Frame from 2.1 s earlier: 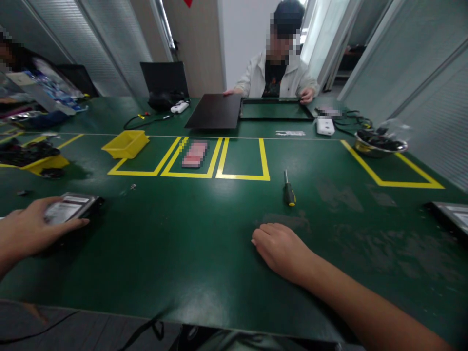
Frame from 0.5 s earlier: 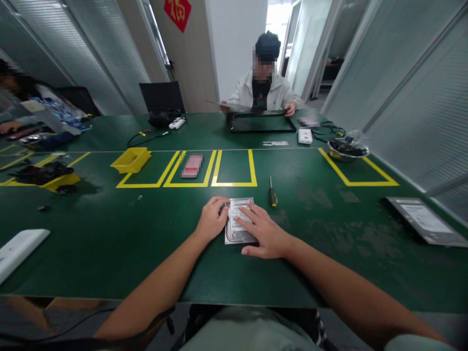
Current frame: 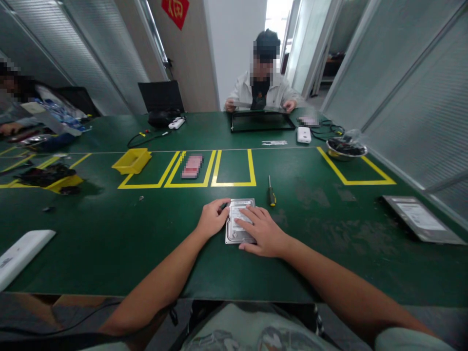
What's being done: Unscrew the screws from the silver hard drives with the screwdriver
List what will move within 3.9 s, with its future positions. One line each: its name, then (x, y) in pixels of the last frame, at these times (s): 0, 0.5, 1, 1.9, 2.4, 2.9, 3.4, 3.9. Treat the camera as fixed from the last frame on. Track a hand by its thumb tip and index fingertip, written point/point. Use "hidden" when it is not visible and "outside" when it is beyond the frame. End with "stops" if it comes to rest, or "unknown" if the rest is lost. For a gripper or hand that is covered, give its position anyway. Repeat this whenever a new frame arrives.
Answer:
left hand: (228, 208)/(232, 201) (223, 207)/(225, 203) (147, 200)/(142, 197) (146, 197)/(140, 200) (144, 197)/(140, 201) (145, 199)/(141, 202) (143, 203)/(139, 205) (154, 196)/(150, 201)

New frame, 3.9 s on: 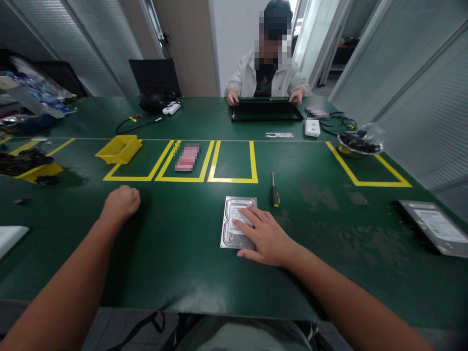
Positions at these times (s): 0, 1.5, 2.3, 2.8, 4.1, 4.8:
left hand: (140, 193)/(135, 198) (225, 195)/(229, 198) (226, 197)/(229, 197) (227, 195)/(229, 197) (220, 194)/(224, 190) (224, 190)/(225, 193)

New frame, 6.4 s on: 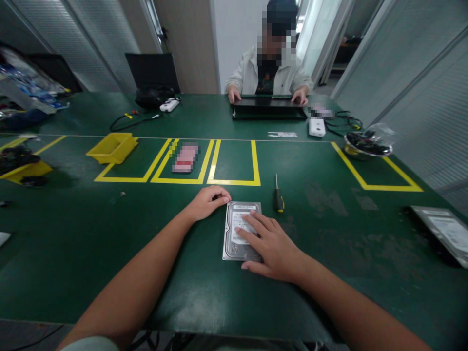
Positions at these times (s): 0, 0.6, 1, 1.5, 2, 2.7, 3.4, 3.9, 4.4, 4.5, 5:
green and yellow screwdriver: (279, 198) (279, 198) (279, 198) (279, 198) (279, 198) (278, 195) (277, 195) (284, 183) (243, 175) (238, 175) (236, 177)
right hand: (245, 267)/(238, 231) (245, 267)/(238, 231) (245, 268)/(238, 231) (245, 268)/(237, 232) (246, 269)/(237, 234) (269, 211)/(270, 198) (274, 207)/(272, 197) (282, 186)/(281, 176) (241, 173)/(239, 163) (235, 175)/(234, 167) (232, 175)/(231, 169)

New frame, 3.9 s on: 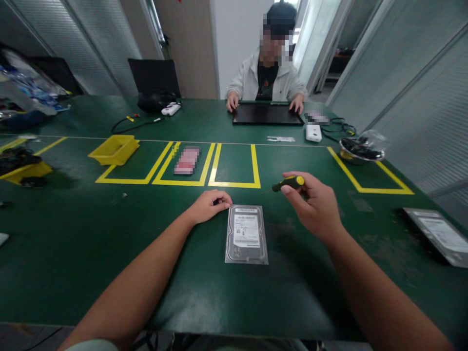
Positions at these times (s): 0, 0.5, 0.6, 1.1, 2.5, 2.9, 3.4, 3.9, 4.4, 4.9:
green and yellow screwdriver: (285, 184) (247, 177) (242, 177) (239, 178) (233, 182) stops
left hand: (230, 205)/(231, 206) (230, 204)/(231, 206) (230, 204)/(231, 205) (230, 204)/(230, 205) (235, 214)/(231, 204) (235, 215)/(231, 204) (231, 206)/(230, 204) stops
right hand: (283, 187)/(283, 178) (245, 175)/(244, 166) (240, 177)/(238, 169) (236, 177)/(235, 171) (231, 178)/(226, 172) (235, 178)/(226, 175) (232, 178)/(224, 174) (232, 177)/(227, 176) (236, 177)/(226, 177) (236, 176)/(224, 174)

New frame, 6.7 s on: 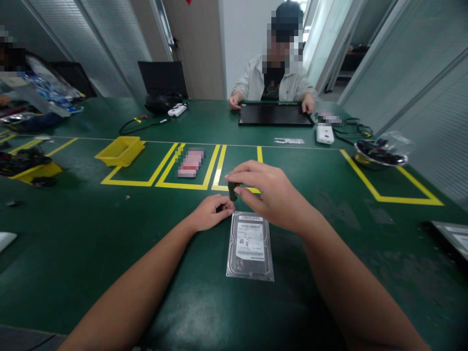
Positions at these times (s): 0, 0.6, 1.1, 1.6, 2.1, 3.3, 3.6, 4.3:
right hand: (239, 188)/(225, 182) (239, 188)/(226, 182) (236, 188)/(227, 181) (234, 189)/(227, 184) (242, 189)/(230, 189) (239, 189)/(231, 195) (239, 188)/(227, 191) (233, 187)/(230, 190)

